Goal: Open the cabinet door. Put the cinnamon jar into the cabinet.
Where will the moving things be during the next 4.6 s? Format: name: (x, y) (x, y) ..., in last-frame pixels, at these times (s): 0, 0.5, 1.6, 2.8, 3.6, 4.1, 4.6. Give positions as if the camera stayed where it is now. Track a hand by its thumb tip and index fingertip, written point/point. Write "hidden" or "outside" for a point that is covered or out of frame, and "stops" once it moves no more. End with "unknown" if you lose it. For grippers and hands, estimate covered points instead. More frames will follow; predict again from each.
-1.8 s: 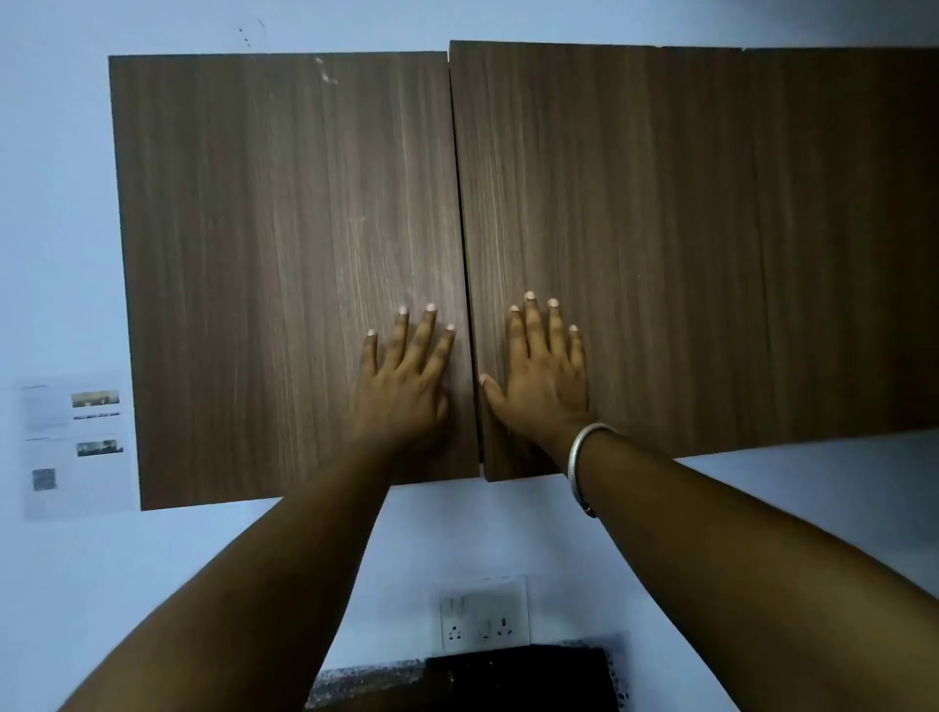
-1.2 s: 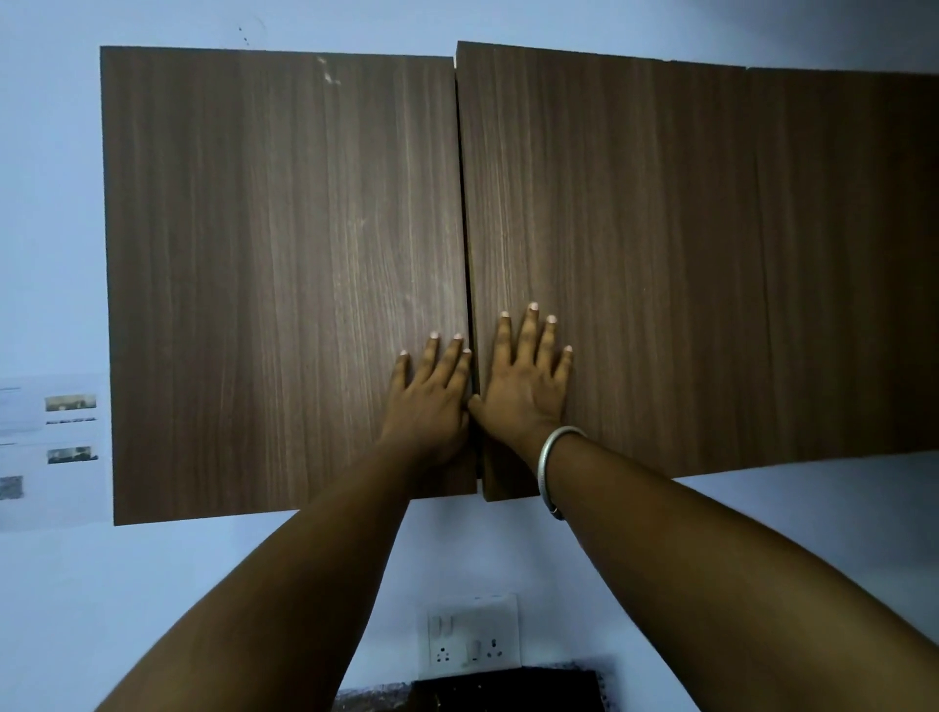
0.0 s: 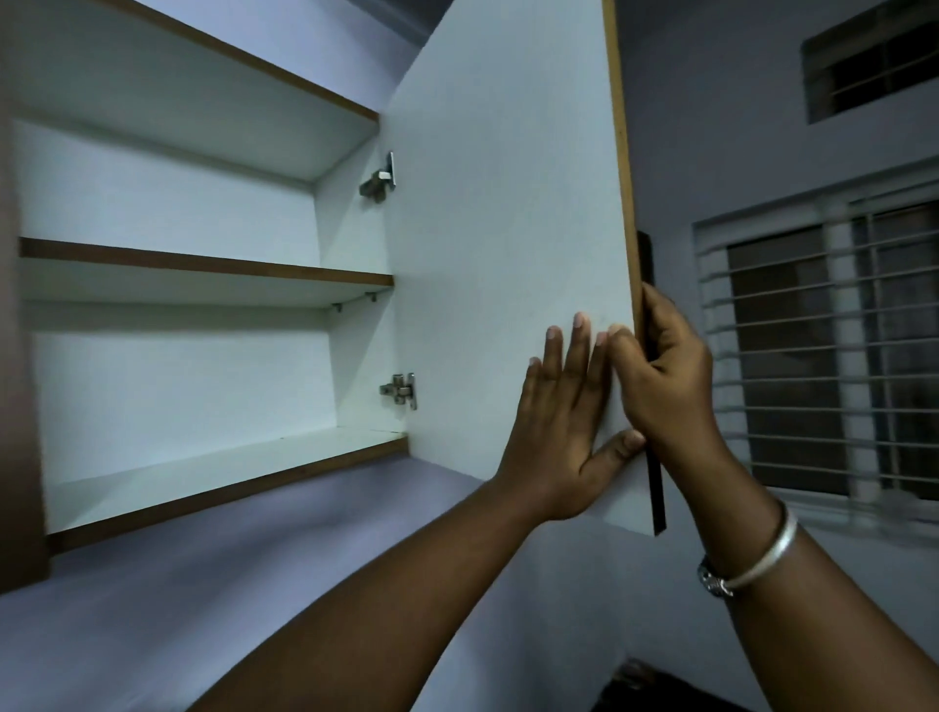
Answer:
wooden cabinet door with white inner face: (509, 257) (532, 260) (409, 286) hidden hidden hidden hidden
wooden cabinet door with scuff mark: (18, 367) hidden outside hidden hidden hidden hidden
left hand: (643, 424)/(595, 332) (663, 435)/(643, 347) (11, 457)/outside unknown
right hand: (615, 325)/(619, 278) (661, 328)/(660, 303) (3, 371)/outside unknown

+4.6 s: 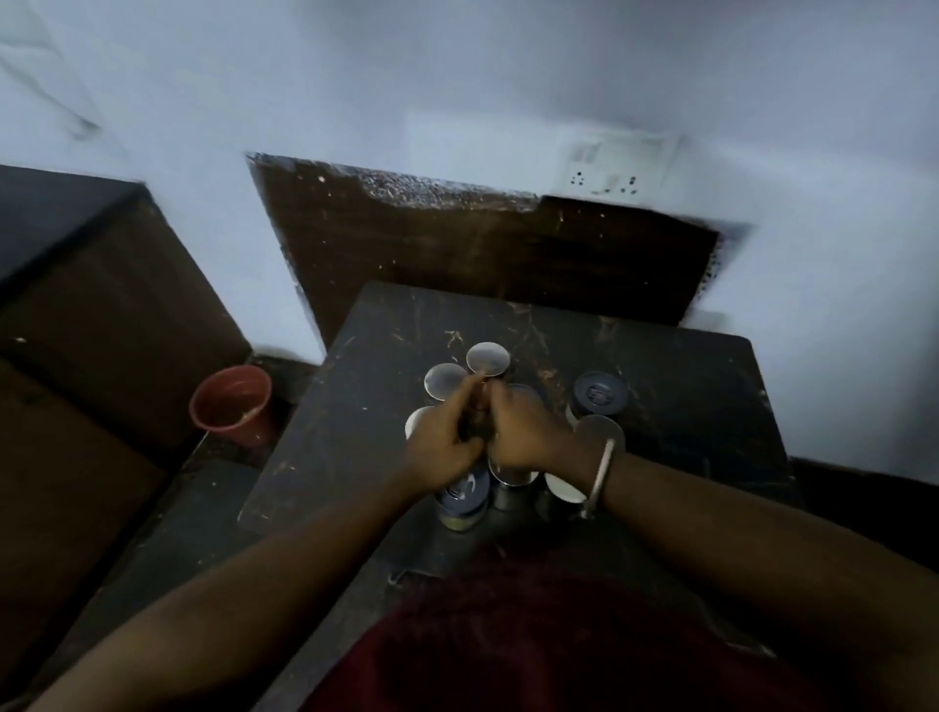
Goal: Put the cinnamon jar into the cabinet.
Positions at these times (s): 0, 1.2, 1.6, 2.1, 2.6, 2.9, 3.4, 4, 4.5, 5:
steel-lidded jar of cinnamon sticks: (514, 484) (585, 229) (645, 174) (710, 130) (722, 125) (734, 32) hidden outside outside outside
left hand: (479, 438)/(490, 374) (565, 225)/(572, 229) (638, 230)/(579, 142) (601, 181)/(634, 81) (601, 175)/(644, 63) (629, 94)/outside unknown
right hand: (484, 441)/(484, 391) (598, 229)/(590, 184) (664, 186)/(658, 146) (739, 146)/(667, 125) (758, 140)/(667, 112) (776, 48)/(664, 62) outside outside outside outside

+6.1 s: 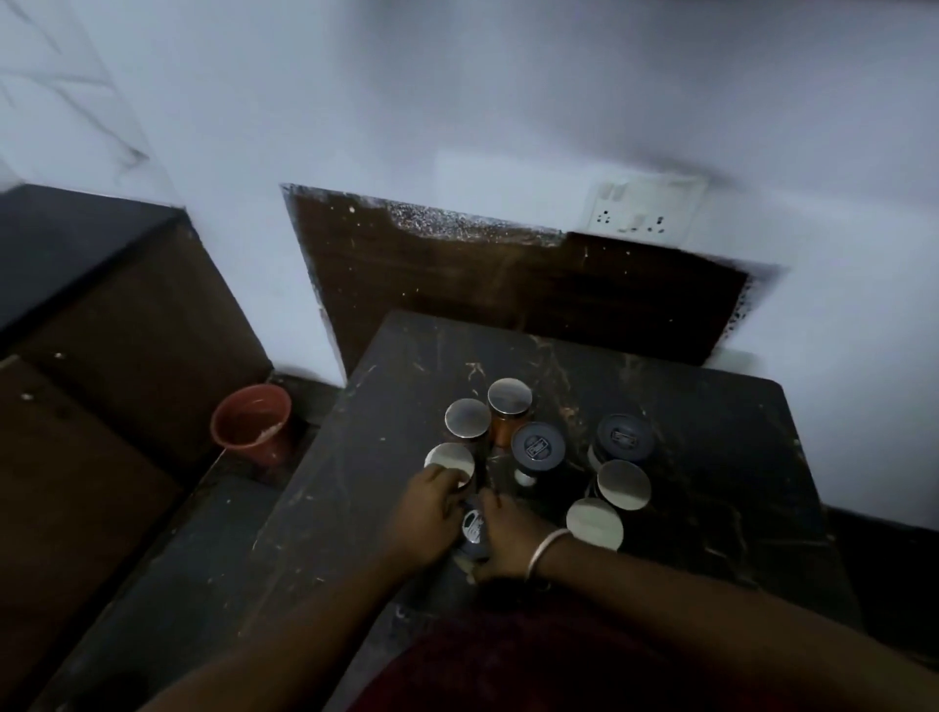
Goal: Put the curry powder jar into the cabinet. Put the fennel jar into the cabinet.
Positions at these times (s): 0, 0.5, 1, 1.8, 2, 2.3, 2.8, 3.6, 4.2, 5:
grey-lidded jar of curry powder (garam masala): (475, 533) (494, 503) (543, 334) (640, 142) outside outside outside outside stops
left hand: (456, 509)/(464, 490) (476, 467)/(477, 434) (500, 266)/(582, 275) (661, 16)/(643, 73) outside outside outside outside outside (477, 495)/(463, 443)
right hand: (471, 579)/(483, 503) (487, 495)/(495, 458) (618, 254)/(571, 260) outside outside outside outside outside (527, 11)/outside (472, 515)/(470, 452)

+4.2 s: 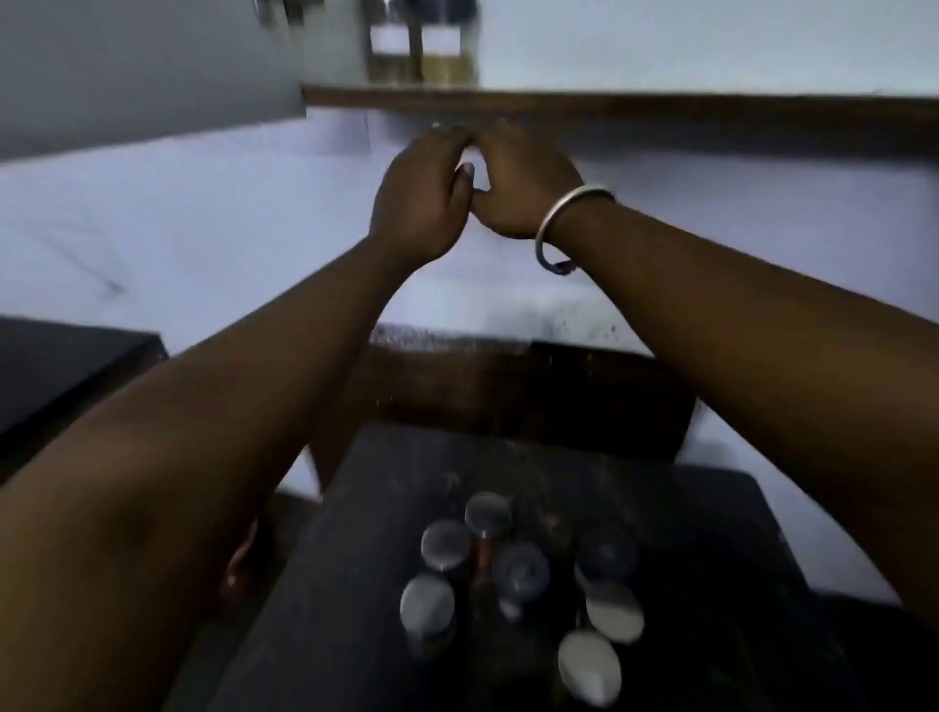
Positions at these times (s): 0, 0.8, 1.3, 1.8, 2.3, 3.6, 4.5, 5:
steel-lidded jar of green fennel seeds: (427, 615) (431, 607) (470, 556) (536, 489) (571, 436) outside (500, 11) (512, 13)
left hand: (457, 173)/(458, 150) (460, 629)/(442, 566) (488, 504)/(474, 475) (502, 424)/(540, 432) (528, 353)/(541, 350) outside (447, 33)/(443, 63) (452, 46)/(447, 71)
right hand: (471, 189)/(473, 153) (455, 656)/(450, 577) (452, 605)/(486, 495) unknown

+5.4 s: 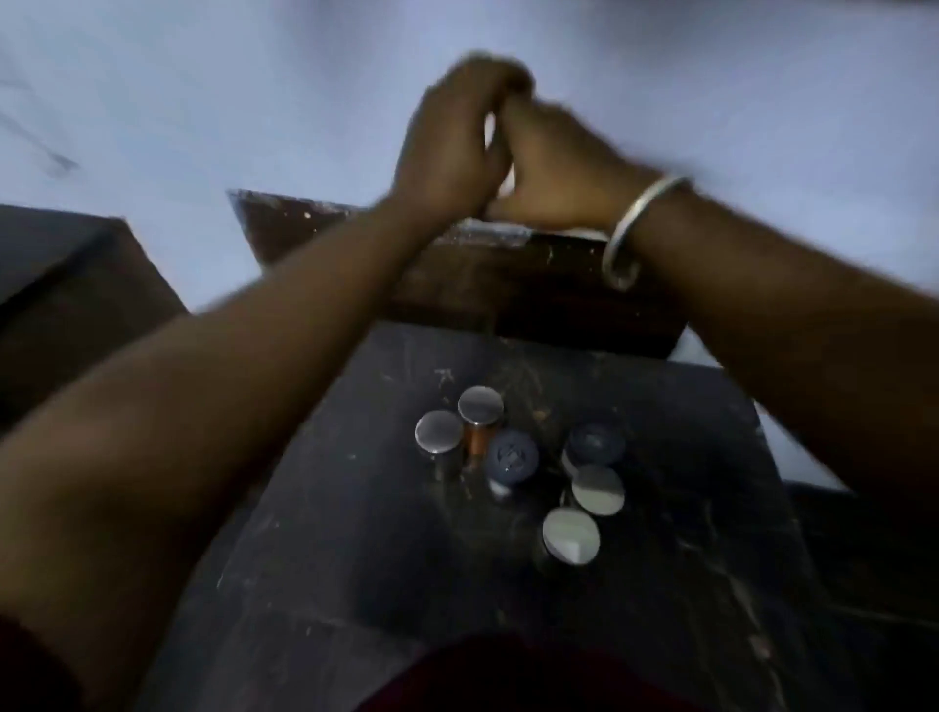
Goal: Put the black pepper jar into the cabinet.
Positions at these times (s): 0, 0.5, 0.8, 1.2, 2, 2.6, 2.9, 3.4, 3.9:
grey-lidded black pepper jar: (511, 462) (494, 466) (485, 469) (518, 402) (582, 311) (630, 298) (641, 276) (710, 10) outside

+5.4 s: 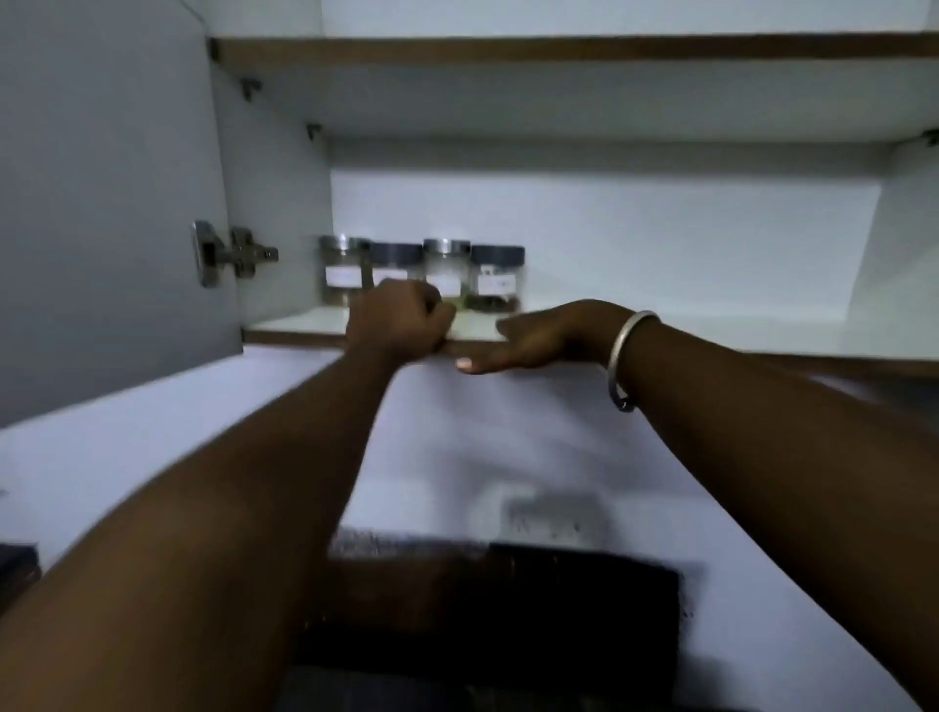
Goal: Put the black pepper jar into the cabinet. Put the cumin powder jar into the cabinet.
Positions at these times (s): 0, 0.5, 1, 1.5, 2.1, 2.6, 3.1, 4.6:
steel-lidded jar of brown powder labelled cinnamon: outside outside outside outside outside outside hidden (550, 268)
left hand: (447, 306)/(434, 320) (538, 682)/(558, 634) outside outside outside outside (596, 446)/(691, 492) (494, 294)/(495, 308)
right hand: (459, 363)/(472, 343) outside outside outside outside outside (719, 534)/(719, 419) (537, 282)/(572, 233)

